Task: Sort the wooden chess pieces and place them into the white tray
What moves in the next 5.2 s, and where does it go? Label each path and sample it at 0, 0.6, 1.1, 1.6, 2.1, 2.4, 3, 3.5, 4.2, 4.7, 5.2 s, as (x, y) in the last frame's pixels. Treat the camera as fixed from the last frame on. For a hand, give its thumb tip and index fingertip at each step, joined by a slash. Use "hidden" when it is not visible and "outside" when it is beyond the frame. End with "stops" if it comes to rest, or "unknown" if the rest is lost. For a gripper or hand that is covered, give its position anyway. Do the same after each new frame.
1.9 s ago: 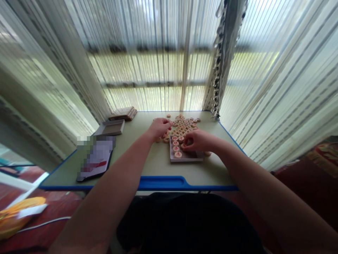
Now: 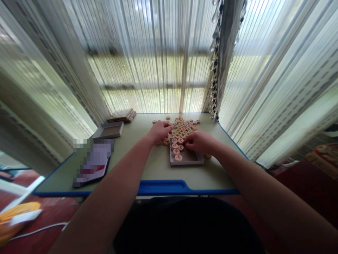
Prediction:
left hand: (174, 127)/(173, 131) (174, 128)/(173, 132) (164, 124)/(157, 121) (157, 125)/(158, 125) (163, 127)/(165, 126) (158, 124)/(164, 122) (159, 125)/(161, 125) (160, 125)/(162, 126) (163, 127)/(166, 127) stops
right hand: (187, 145)/(182, 145) (185, 144)/(184, 146) (186, 137)/(185, 136) (192, 130)/(190, 130) (179, 130)/(177, 130) (171, 116)/(170, 116) (178, 119)/(176, 117) (187, 121)/(181, 117) (176, 122)/(174, 120) (168, 129)/(166, 128) (168, 129)/(165, 128)

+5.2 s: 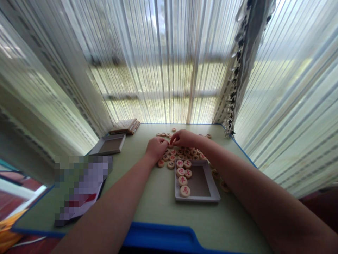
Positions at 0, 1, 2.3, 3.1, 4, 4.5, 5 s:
round wooden chess piece with red character: hidden hidden (184, 147) (195, 176) (189, 173) stops
left hand: (166, 141)/(169, 143) (172, 144)/(171, 144) (167, 142)/(171, 142) stops
right hand: (174, 145)/(171, 143) (188, 138)/(184, 134) (189, 152)/(184, 148) (198, 180)/(197, 175) (191, 177)/(192, 174) (192, 174)/(191, 174) (192, 173)/(191, 170)

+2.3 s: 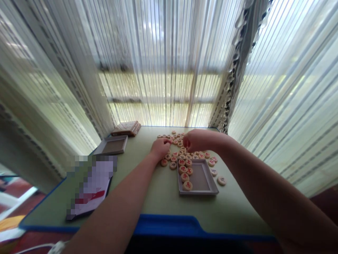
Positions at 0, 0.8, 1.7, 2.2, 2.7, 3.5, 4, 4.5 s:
round wooden chess piece with red character: (186, 147) (197, 173) (193, 171) stops
round wooden chess piece with red character: hidden hidden hidden hidden hidden (176, 153) (181, 147) (191, 154)
left hand: (169, 143)/(172, 142) (170, 144)/(170, 143) (171, 145)/(171, 144) (170, 144)/(171, 143) (168, 144)/(171, 143) (178, 154)/(177, 153) (183, 150)/(181, 145) (194, 157)/(191, 153)
right hand: (191, 151)/(185, 148) (199, 176)/(198, 172) (193, 173)/(193, 171) (194, 171)/(193, 170) (194, 170)/(192, 167) (194, 167)/(191, 163) (196, 160)/(191, 155) (193, 162)/(192, 156)

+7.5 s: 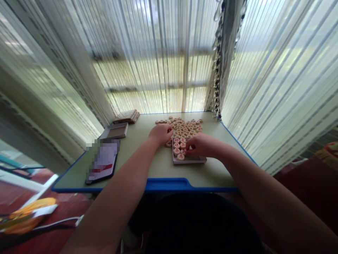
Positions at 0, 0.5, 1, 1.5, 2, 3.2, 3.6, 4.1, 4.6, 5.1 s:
round wooden chess piece with red character: hidden hidden hidden hidden hidden (169, 130) (178, 133) (182, 134) (186, 140) (185, 150)
left hand: (173, 130)/(171, 132) (174, 129)/(172, 130) (174, 130)/(172, 132) (167, 130)/(168, 131) (154, 130)/(158, 128) (172, 133)/(170, 131) (180, 135)/(180, 130) (184, 136)/(184, 132) (172, 124)/(170, 123) (173, 126)/(173, 125)
right hand: (187, 153)/(189, 152) (187, 153)/(185, 153) (187, 154)/(185, 154) (191, 138)/(191, 137) (205, 133)/(201, 129) (189, 135)/(186, 134) (183, 139)/(181, 133) (183, 139)/(182, 135) (187, 144)/(186, 141) (186, 153)/(184, 150)

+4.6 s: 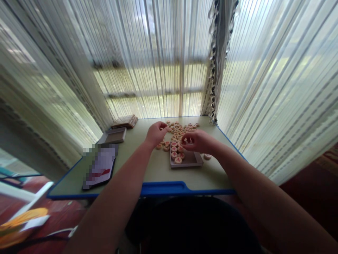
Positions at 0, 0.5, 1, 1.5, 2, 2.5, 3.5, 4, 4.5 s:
round wooden chess piece with red character: (183, 143) (182, 153) stops
left hand: (169, 128)/(168, 128) (171, 130)/(171, 129) (171, 130)/(171, 130) (174, 156)/(171, 153) (175, 158)/(172, 155) (174, 149)/(172, 150) (171, 131)/(167, 130) (170, 130)/(168, 130) (176, 132)/(173, 133)
right hand: (184, 147)/(183, 144) (183, 157)/(182, 153) (183, 157)/(181, 152) (184, 157)/(184, 155) (187, 159)/(192, 163) (187, 159)/(182, 164) (194, 131)/(189, 131) (197, 136)/(193, 134) (195, 138)/(190, 139)

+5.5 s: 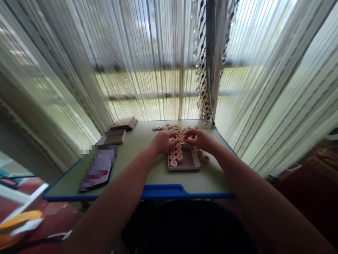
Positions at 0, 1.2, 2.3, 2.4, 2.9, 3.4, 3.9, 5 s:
round wooden chess piece with red character: (176, 138) (182, 139) (186, 148) (186, 148) (186, 151) (186, 152) (187, 161) (184, 163)
left hand: (180, 141)/(179, 136) (184, 142)/(183, 139) (177, 139)/(176, 141) stops
right hand: (186, 141)/(185, 137) (182, 143)/(183, 141) (186, 151)/(186, 151) (186, 151)/(187, 152) (189, 148)/(188, 152) (185, 153)/(187, 152) (188, 163)/(186, 161) (185, 162)/(189, 156)

